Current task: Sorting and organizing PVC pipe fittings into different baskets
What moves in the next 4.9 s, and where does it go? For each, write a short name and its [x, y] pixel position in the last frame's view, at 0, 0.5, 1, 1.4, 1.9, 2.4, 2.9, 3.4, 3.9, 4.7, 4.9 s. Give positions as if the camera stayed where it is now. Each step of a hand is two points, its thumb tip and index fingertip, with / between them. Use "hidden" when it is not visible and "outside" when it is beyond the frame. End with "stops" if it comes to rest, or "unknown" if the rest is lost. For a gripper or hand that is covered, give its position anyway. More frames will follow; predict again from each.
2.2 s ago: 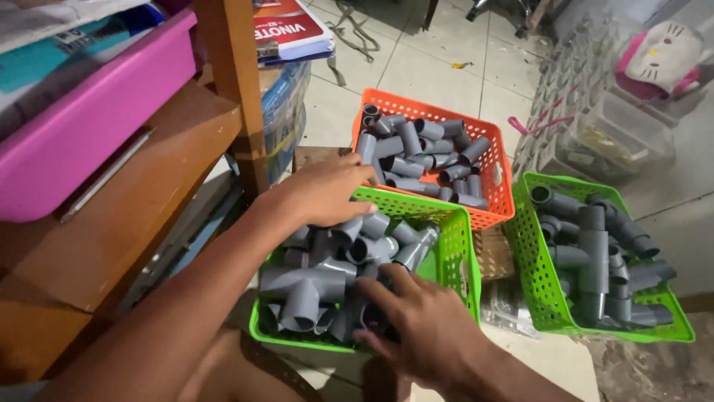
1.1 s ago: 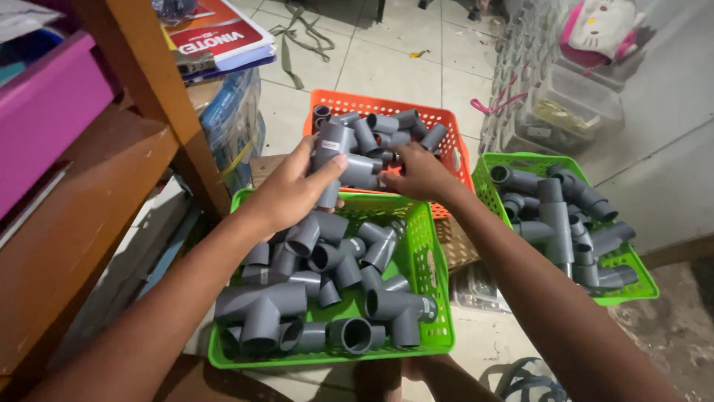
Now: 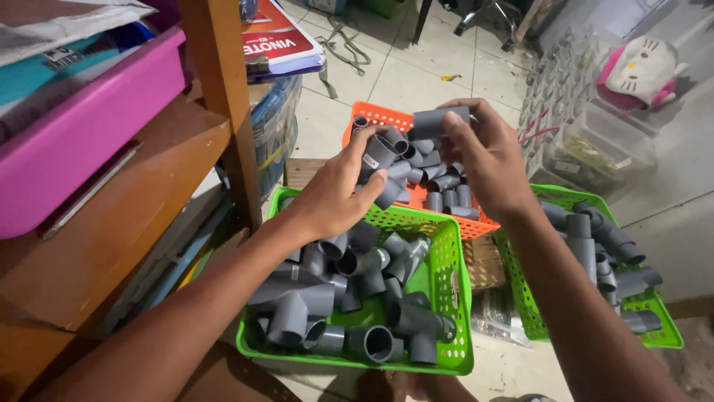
gray PVC tee fitting: [379, 165] [371, 201] [358, 158] [374, 143] [361, 165] [363, 171] [359, 174] [357, 161] [389, 159] [382, 161] [373, 152]
short gray PVC pipe: [440, 121] [396, 156] [322, 111] [337, 118] [333, 124] [338, 129] [339, 122] [321, 120] hidden hidden hidden
short gray PVC pipe: hidden hidden hidden hidden hidden hidden [392, 157] [392, 130] [371, 112] [359, 122] [346, 112]
left hand: [382, 177]/[385, 130] [397, 180]/[398, 110] [327, 114]/[305, 107] [358, 131]/[328, 116] [344, 128]/[320, 123] [351, 134]/[328, 126] [357, 133]/[333, 110] [333, 125]/[312, 117] [402, 155]/[371, 84] [379, 168]/[358, 111] [375, 153]/[349, 100]
right hand: [452, 119]/[444, 108] [413, 145]/[396, 126] [361, 199]/[396, 128] [371, 163]/[371, 131] [403, 185]/[392, 159] [397, 184]/[401, 168] [405, 138]/[395, 138] [349, 182]/[408, 111] [399, 162]/[388, 105] [379, 172]/[387, 164] [417, 141]/[413, 132]

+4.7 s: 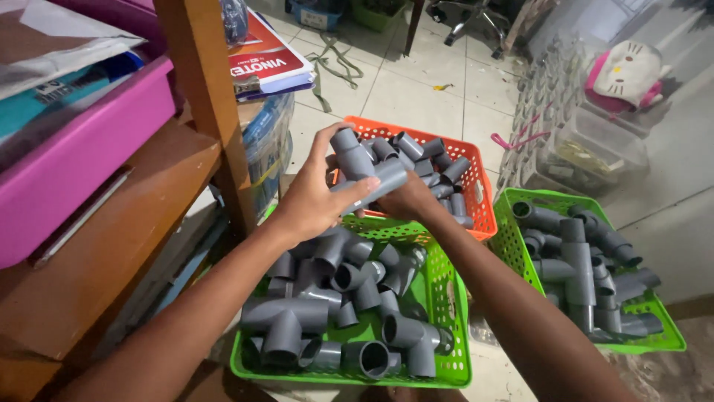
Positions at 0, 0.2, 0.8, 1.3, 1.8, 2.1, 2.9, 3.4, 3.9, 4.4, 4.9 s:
gray PVC tee fitting: [368, 179] [361, 170] [367, 181] [374, 159] [428, 175] [545, 184] [650, 299] stops
gray PVC tee fitting: hidden hidden hidden hidden hidden hidden hidden hidden [377, 239] [346, 127] [353, 173]
short gray PVC pipe: hidden hidden hidden hidden hidden [523, 235] [602, 299] [642, 332] stops
short gray PVC pipe: [345, 141] [334, 132] [344, 139] [335, 135] [415, 156] [539, 165] [622, 274] stops
short gray PVC pipe: hidden [409, 165] [416, 168] [396, 124] [430, 138] [554, 134] [672, 270] stops
left hand: [368, 183]/[346, 128] [364, 169]/[337, 118] [369, 182]/[351, 129] [375, 169]/[333, 118] [408, 200]/[412, 143] [417, 220]/[415, 152] [394, 240]/[401, 212] [372, 259]/[374, 231] [370, 216]/[380, 187] [348, 122]/[353, 129] [362, 160]/[353, 167]
right hand: [373, 185]/[380, 177] [407, 154]/[404, 144] [432, 138]/[412, 155] [400, 154]/[424, 139] [409, 176]/[432, 146] [532, 188]/[570, 151] [621, 290]/[674, 279] [420, 358]/[399, 289] [365, 272]/[373, 233] [360, 120]/[366, 130] [392, 180]/[394, 148]

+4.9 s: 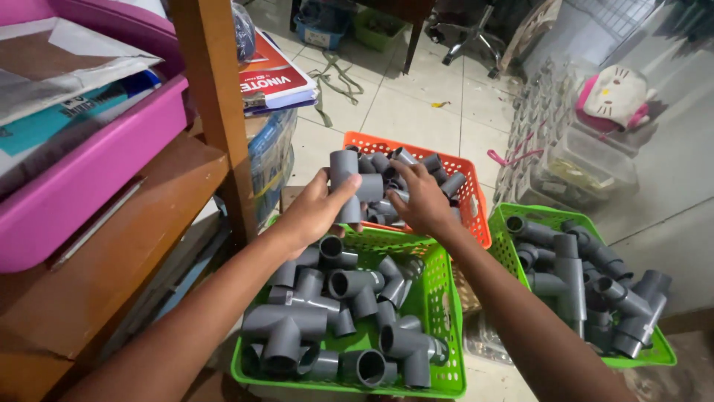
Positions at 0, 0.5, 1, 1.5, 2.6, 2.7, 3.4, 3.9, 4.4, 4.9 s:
gray PVC tee fitting: [351, 186] [361, 205] [357, 206] [354, 205] [352, 217] [353, 218] [344, 212] [338, 194] [343, 191] [338, 183]
short gray PVC pipe: hidden hidden [386, 160] [372, 157] [361, 175] [363, 176] [354, 165] [326, 153] [327, 147] [315, 139]
short gray PVC pipe: hidden hidden hidden hidden hidden hidden hidden [396, 176] [367, 160] [384, 163]
left hand: [360, 175]/[351, 181] [370, 200]/[360, 199] [369, 187]/[366, 197] [365, 181]/[366, 194] [365, 189]/[363, 170] [376, 190]/[359, 166] [351, 178]/[349, 154] [349, 170]/[322, 151] [334, 160]/[315, 142] [328, 155]/[301, 139]
right hand: [389, 194]/[390, 163] [377, 189]/[387, 162] [389, 162]/[396, 155] [386, 156]/[372, 153] [375, 165]/[350, 158] [377, 167]/[352, 159] [374, 210]/[383, 191] [403, 174]/[407, 176] [387, 159]/[377, 145] [407, 153]/[395, 138]

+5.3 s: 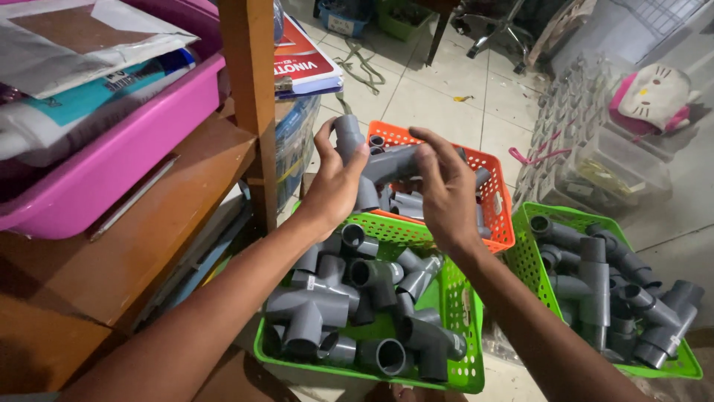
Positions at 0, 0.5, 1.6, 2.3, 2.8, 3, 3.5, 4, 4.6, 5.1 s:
gray PVC tee fitting: [364, 173] [376, 175] [386, 179] [386, 172] [391, 172] [389, 167] [427, 189] [703, 236] [683, 323] [621, 324]
short gray PVC pipe: [347, 127] [351, 137] hidden hidden hidden hidden [419, 228] hidden hidden [599, 341]
short gray PVC pipe: [402, 162] [409, 155] [370, 137] [365, 134] [372, 133] [366, 129] [415, 147] [659, 218] [639, 302] [613, 292]
short gray PVC pipe: hidden hidden hidden [434, 166] [427, 163] [428, 154] [443, 157] outside outside hidden
left hand: [359, 145]/[333, 123] [369, 152]/[334, 132] [382, 172]/[364, 130] [378, 165]/[357, 132] [387, 165]/[367, 131] [382, 163]/[359, 127] [415, 192]/[414, 141] [431, 223]/[435, 176] [425, 221]/[425, 175] [418, 245]/[420, 219]
right hand: [424, 148]/[414, 130] [366, 201]/[422, 138] [408, 200]/[405, 196] [428, 165]/[428, 159] [425, 148]/[413, 153] [444, 146]/[436, 126] [428, 155]/[442, 147] [661, 232]/outside [637, 305]/outside [695, 301]/[713, 285]

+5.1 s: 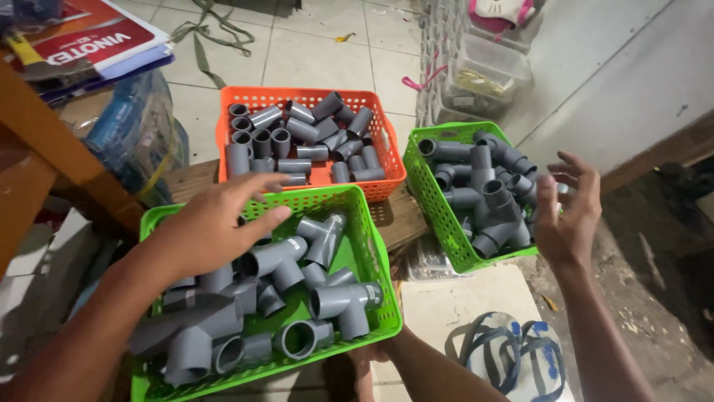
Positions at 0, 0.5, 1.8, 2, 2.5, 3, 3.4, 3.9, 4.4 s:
gray PVC tee fitting: [345, 304] [330, 295] [242, 151] [240, 152] [269, 172] [270, 178] [266, 188] [249, 154] [223, 154]
short gray PVC pipe: hidden hidden hidden hidden hidden [258, 90] [237, 148] [188, 128] [159, 134]
left hand: [285, 213]/[288, 183] [277, 244]/[282, 220] [235, 157]/[228, 168] [240, 159]/[223, 157] [253, 186]/[249, 170] [257, 185]/[248, 162] [254, 179]/[235, 143] [230, 147]/[191, 125] [198, 134]/[164, 125]
right hand: [547, 177]/[560, 156] [304, 334]/[291, 286] [283, 167]/[288, 161] [283, 164]/[295, 161] [301, 164]/[298, 159] [263, 81]/[255, 59] [235, 146]/[219, 114] [242, 159]/[238, 119] [284, 149]/[289, 136]

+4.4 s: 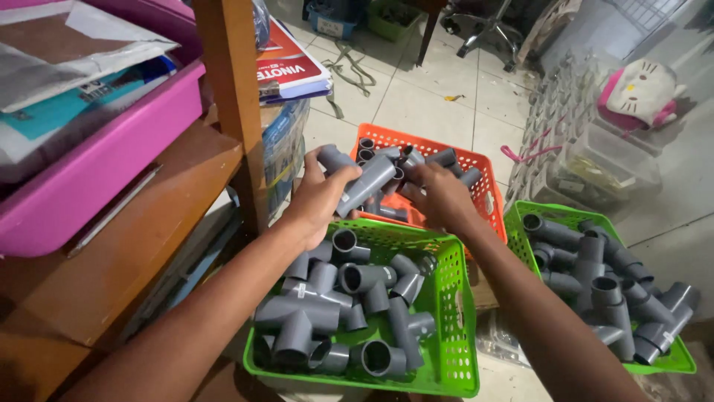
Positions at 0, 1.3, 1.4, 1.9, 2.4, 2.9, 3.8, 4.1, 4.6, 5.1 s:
gray PVC tee fitting: [360, 182] [365, 189] [365, 190] [378, 199] [384, 184] [379, 167] [348, 155] [343, 148] [366, 155] [403, 180]
short gray PVC pipe: [329, 156] [343, 158] [344, 157] [360, 164] [350, 165] [351, 198] [342, 191] [336, 186] [365, 197] [397, 218]
short gray PVC pipe: [414, 163] [407, 176] [409, 176] [415, 186] [405, 156] [351, 132] [304, 142] [297, 139] [328, 137] [385, 153]
short gray PVC pipe: hidden hidden hidden hidden hidden hidden [412, 144] [401, 152] [403, 164] hidden
left hand: [362, 165]/[331, 149] [373, 172]/[349, 152] [374, 172]/[350, 152] [389, 183]/[365, 161] [362, 166]/[345, 154] [373, 153]/[345, 125] [344, 143]/[312, 144] [337, 139]/[303, 140] [358, 154]/[320, 138] [384, 173]/[374, 149]
right hand: [404, 190]/[411, 179] [422, 162]/[406, 161] [419, 163]/[404, 162] [419, 167]/[408, 174] [363, 189]/[417, 148] [405, 146]/[383, 138] [425, 143]/[424, 154] [416, 152]/[417, 165] [361, 195]/[409, 138] [377, 236]/[406, 152]

